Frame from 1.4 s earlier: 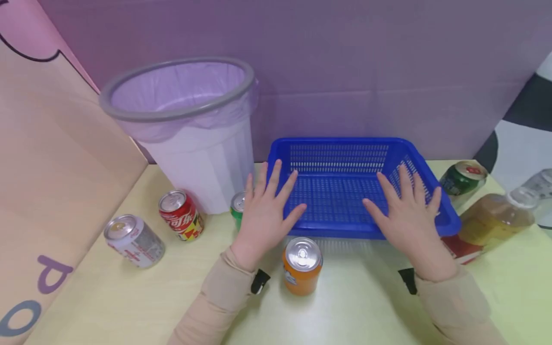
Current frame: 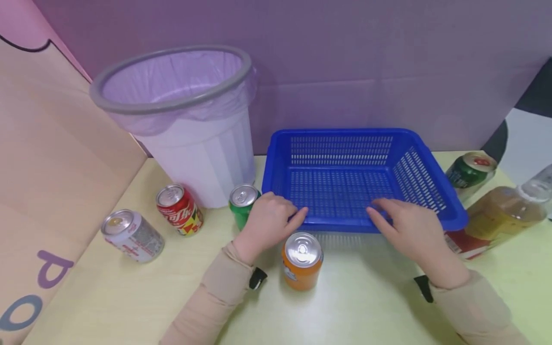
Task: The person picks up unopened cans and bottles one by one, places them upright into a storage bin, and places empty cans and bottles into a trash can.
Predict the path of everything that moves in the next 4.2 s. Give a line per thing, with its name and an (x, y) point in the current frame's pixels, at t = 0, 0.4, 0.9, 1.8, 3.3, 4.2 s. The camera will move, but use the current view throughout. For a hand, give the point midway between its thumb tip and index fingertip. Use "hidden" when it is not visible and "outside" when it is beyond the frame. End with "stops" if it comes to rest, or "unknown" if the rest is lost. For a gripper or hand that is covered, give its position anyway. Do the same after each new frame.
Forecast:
right hand: (370, 208) (371, 208) (346, 224) (304, 256) (295, 256) (303, 254)

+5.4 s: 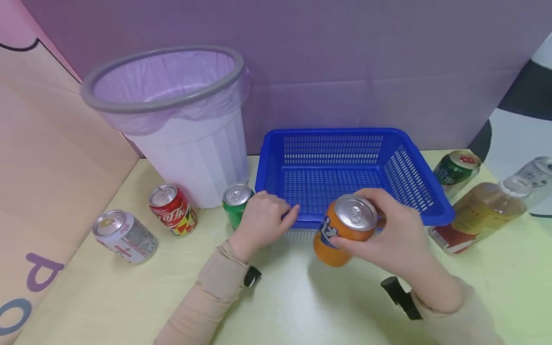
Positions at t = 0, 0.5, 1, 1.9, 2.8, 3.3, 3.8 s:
orange Fanta can: (344, 230) (369, 217) (392, 199) (390, 184) (384, 164) (382, 149) (376, 149)
right hand: (345, 221) (373, 208) (399, 187) (397, 176) (385, 147) (381, 130) (375, 133)

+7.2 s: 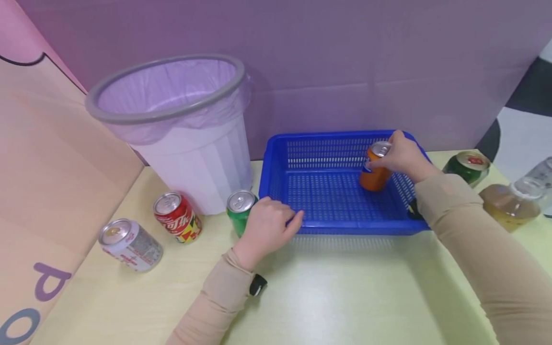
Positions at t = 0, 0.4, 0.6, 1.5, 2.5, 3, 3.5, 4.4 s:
right hand: (380, 156) (379, 155) (379, 154) (377, 152) (378, 149) (370, 172) (370, 191) (403, 194)

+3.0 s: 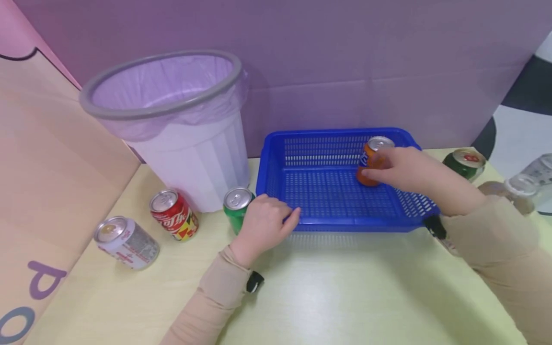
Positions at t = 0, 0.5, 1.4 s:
right hand: (367, 170) (367, 189) (399, 192)

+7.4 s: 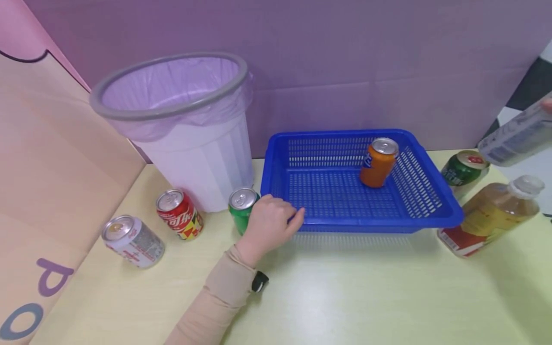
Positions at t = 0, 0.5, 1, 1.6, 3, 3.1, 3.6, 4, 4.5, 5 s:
tall silver can: hidden hidden (483, 138) (448, 159) (403, 188) (403, 188) (400, 188) (398, 187) stops

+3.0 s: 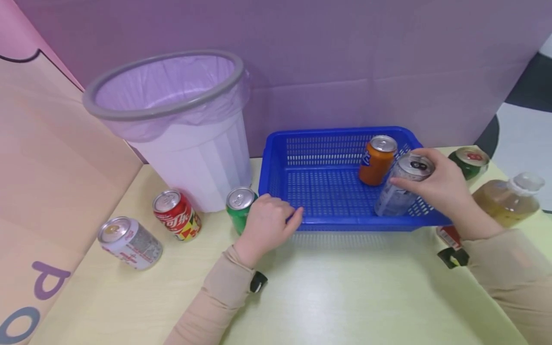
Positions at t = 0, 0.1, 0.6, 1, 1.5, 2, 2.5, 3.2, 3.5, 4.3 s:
right hand: (403, 166) (402, 167) (398, 169) (398, 168) (397, 167) (395, 167) (396, 167) (400, 165) (403, 166) (414, 181)

